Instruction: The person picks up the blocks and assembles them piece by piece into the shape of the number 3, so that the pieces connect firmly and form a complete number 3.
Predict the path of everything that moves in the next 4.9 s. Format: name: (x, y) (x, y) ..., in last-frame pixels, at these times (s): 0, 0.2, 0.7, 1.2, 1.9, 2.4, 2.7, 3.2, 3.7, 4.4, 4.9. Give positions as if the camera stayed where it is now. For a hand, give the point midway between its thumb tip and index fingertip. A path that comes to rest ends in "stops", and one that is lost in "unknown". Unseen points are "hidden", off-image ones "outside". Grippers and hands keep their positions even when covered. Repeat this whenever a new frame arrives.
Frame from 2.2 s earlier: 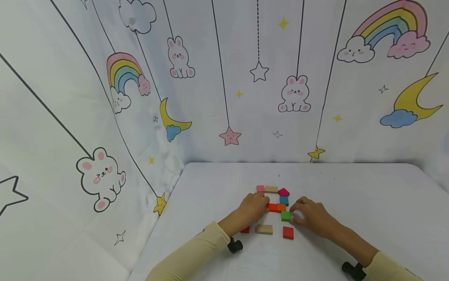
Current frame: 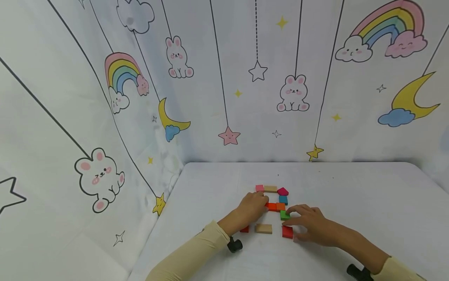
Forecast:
right hand: (290, 236) (290, 235) (289, 236) (293, 235) (292, 235) (292, 233) (292, 233) (292, 232) (288, 222) (274, 228) (271, 232)

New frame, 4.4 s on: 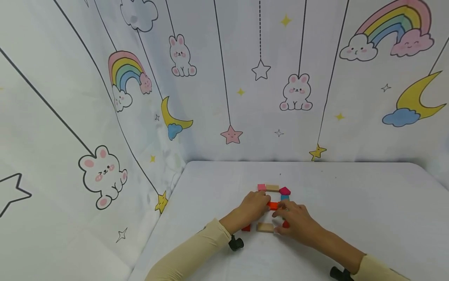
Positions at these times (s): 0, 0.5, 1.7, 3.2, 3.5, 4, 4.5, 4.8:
plain wooden rectangular block: (265, 227) (264, 228) (271, 227) (274, 228) (275, 228) hidden hidden hidden
right hand: (275, 227) (272, 231) (278, 233) (282, 234) (281, 234) (270, 229) (255, 230) (250, 230)

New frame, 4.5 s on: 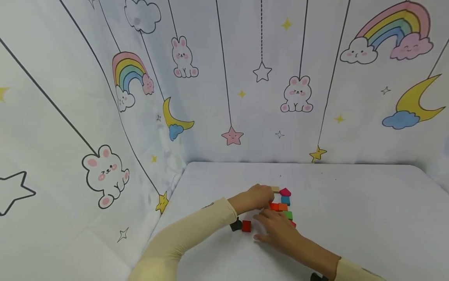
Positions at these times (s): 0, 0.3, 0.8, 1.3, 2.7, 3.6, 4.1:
red square block: (246, 226) (246, 226) (246, 226) (247, 226) (258, 228) stops
right hand: (255, 231) (250, 231) (249, 230) (252, 233) (261, 235) (263, 234) (265, 234)

